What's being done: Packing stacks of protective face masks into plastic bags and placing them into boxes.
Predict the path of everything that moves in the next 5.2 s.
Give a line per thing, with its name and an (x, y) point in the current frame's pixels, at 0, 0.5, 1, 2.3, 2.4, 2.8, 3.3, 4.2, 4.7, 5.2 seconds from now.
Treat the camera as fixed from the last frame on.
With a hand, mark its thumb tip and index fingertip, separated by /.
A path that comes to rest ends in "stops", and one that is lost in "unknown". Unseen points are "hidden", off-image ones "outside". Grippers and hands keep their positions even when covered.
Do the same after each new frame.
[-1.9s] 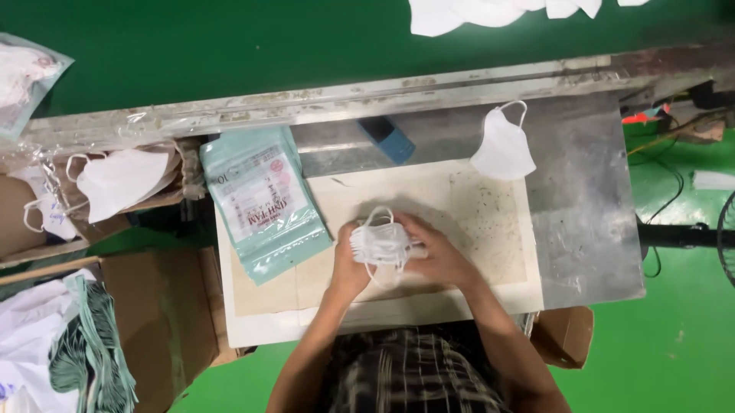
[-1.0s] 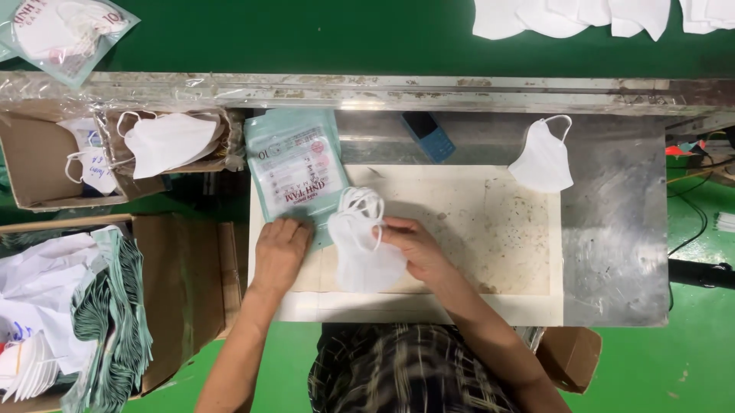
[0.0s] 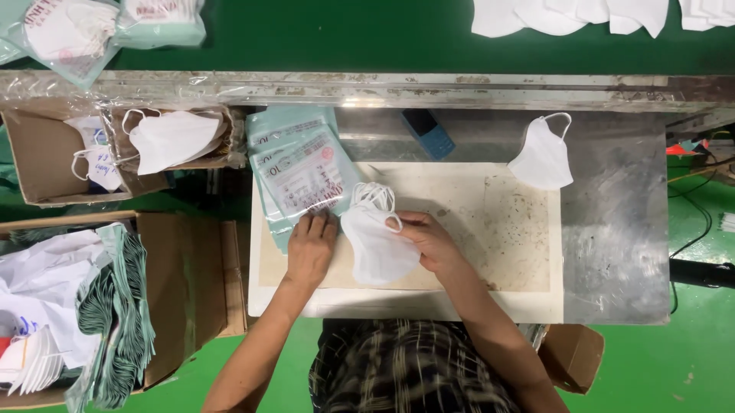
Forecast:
stack of white face masks: (378, 237) (390, 254) (393, 245) (399, 266) (401, 257) (362, 176) outside stops
teal printed plastic bag: (308, 181) (344, 197) (358, 191) (401, 257) (404, 250) (349, 169) (242, 8) stops
stack of white face masks: hidden hidden hidden (586, 13) (586, 13) (586, 13) (586, 13) (473, 216) (424, 216) (304, 328)
left hand: (329, 232)/(331, 216) (348, 237)/(346, 235) (379, 252)/(371, 233) (384, 242)/(384, 235) (386, 241)/(387, 233) (314, 148)/(306, 144) (475, 62)/(464, 28) (486, 257)/(509, 148) (443, 245)/(425, 182) (381, 264)/(378, 248)
right hand: (390, 224)/(382, 218) (397, 235)/(399, 223) (412, 231)/(409, 223) (445, 237)/(448, 233) (436, 248)/(443, 215) (477, 218)/(497, 177) (631, 117)/(664, 86) (511, 226)/(535, 163) (441, 243)/(473, 175) (477, 219)/(491, 183)

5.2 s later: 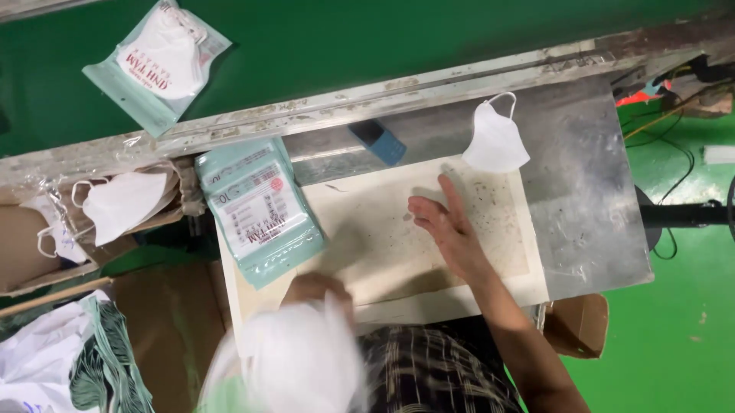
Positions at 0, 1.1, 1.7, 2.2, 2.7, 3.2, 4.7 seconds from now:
stack of white face masks: (301, 358) (390, 238) (323, 270) (369, 240) (342, 237) (352, 243) (374, 276)
teal printed plastic bag: (266, 220) (266, 220) (273, 218) (342, 192) (288, 228) (334, 242) (375, 269)
left hand: (358, 279)/(353, 264) (323, 250)/(320, 236) (283, 276)/(281, 273) (341, 276)/(312, 254) (335, 251)/(328, 237) (398, 339)/(401, 333) (364, 259)/(365, 247)
right hand: (432, 218)/(441, 178) (400, 232)/(394, 222) (329, 254)/(322, 248) (381, 235)/(375, 227) (379, 225)/(367, 199) (388, 239)/(382, 225) (397, 257)/(394, 243)

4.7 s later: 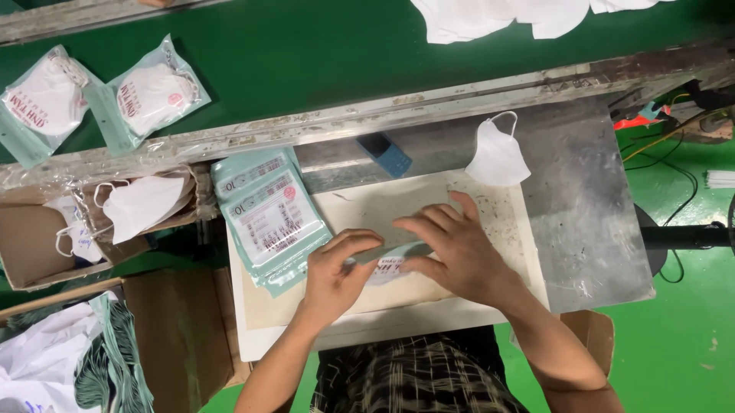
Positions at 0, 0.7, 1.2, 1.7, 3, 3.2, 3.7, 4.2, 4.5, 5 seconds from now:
stack of white face masks: (388, 267) (259, 83) (90, 51) stops
teal printed plastic bag: (388, 262) (251, 92) (93, 61) stops
stack of white face masks: hidden outside outside outside (494, 164) (430, 205) (431, 209) (408, 244) (423, 249) (403, 234)
left hand: (377, 254)/(379, 242) (209, 163)/(226, 143) (376, 356)/(381, 314) unknown
right hand: (409, 254)/(407, 240) (451, 208)/(457, 187) (452, 209)/(453, 199) (464, 213)/(464, 204) (475, 189)/(480, 128) (431, 233)/(445, 170) (426, 241)/(444, 173) (469, 197)/(452, 179) (440, 200)/(426, 185) (394, 259)/(415, 187)

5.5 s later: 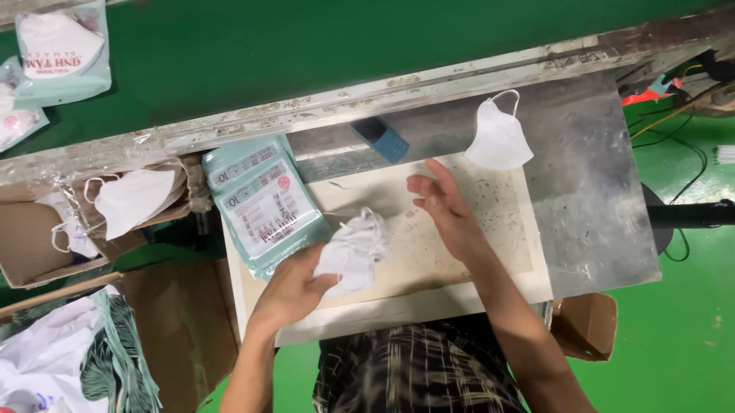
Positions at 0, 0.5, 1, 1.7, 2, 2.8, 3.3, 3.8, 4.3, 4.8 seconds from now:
stack of white face masks: (351, 252) (352, 285) (340, 277) (261, 313) (240, 315) (245, 352) (254, 340) (233, 326) (208, 352) (205, 346)
single white face mask: hidden hidden (335, 234) (279, 247) (240, 193) (153, 203) (153, 203) (153, 203) (153, 203) hidden
single white face mask: hidden hidden hidden hidden hidden (264, 278) (278, 285) (252, 273) (201, 227) (166, 193)
left hand: (337, 275)/(330, 235) (331, 304)/(333, 274) (330, 307)/(319, 258) (270, 337)/(244, 299) (250, 339)/(219, 316) (242, 343)/(228, 340) (239, 340)/(232, 338) (221, 335)/(212, 342) (204, 354)/(195, 358) (198, 347)/(188, 354)
right hand: (425, 194)/(426, 165) (351, 255)/(341, 247) (326, 207)/(319, 206) (270, 232)/(267, 229) (227, 177)/(222, 167) (235, 282)/(217, 269) (255, 260)/(250, 263) (246, 261)/(241, 264) (179, 212)/(157, 208) (143, 195)/(101, 163)

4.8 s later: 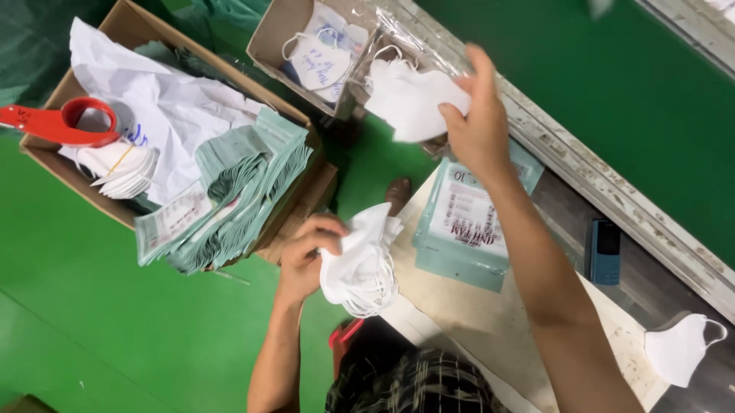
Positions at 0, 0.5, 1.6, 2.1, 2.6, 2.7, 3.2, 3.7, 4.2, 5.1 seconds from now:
stack of white face masks: (361, 264) (371, 279) (400, 312) (438, 265) (567, 352) (559, 358) (625, 340) (598, 354) (573, 363) outside
single white face mask: (676, 350) (676, 350) (676, 350) (676, 350) (676, 350) (676, 350) (704, 366) (628, 325) hidden hidden
left hand: (346, 253)/(339, 252) (369, 265)/(358, 250) (392, 295)/(373, 290) (437, 275)/(432, 252) (545, 375)/(585, 333) (541, 367)/(566, 328) (632, 335)/(660, 338) (602, 358)/(633, 345) (565, 364)/(594, 342) (624, 391)/(652, 376)
right hand: (444, 111)/(461, 61) (428, 244)/(418, 236) (442, 287)/(437, 278) (494, 332)/(516, 242) (565, 369)/(610, 339) (572, 371)/(617, 349) (698, 384)/outside (647, 379)/(643, 354) (592, 393)/(651, 372) outside

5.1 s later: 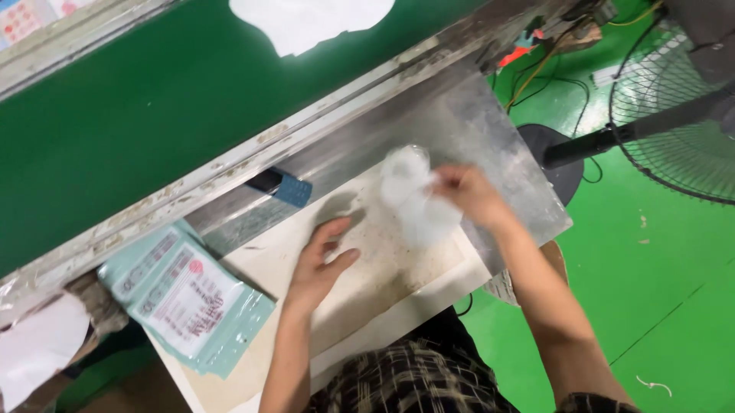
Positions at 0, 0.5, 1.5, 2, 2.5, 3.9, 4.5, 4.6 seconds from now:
stack of white face masks: (418, 197) (453, 133) (449, 128) stops
stack of white face masks: (308, 21) (308, 21) (282, 27) (333, 245) (330, 241) (350, 311) (343, 269) (345, 270)
left hand: (356, 252)/(349, 222) (216, 174)/(214, 168) (270, 48)/(239, 28) (338, 307)/(270, 221) (344, 288)/(304, 236) (310, 380)/(302, 361) (335, 303)/(293, 259) (334, 295)/(311, 259)
right hand: (428, 191)/(426, 185) (458, 108)/(465, 89) (299, 63)/(288, 39) (341, 246)/(320, 187) (341, 278)/(325, 210) (351, 262)/(357, 211) (338, 302)/(322, 221) (336, 320)/(309, 232)

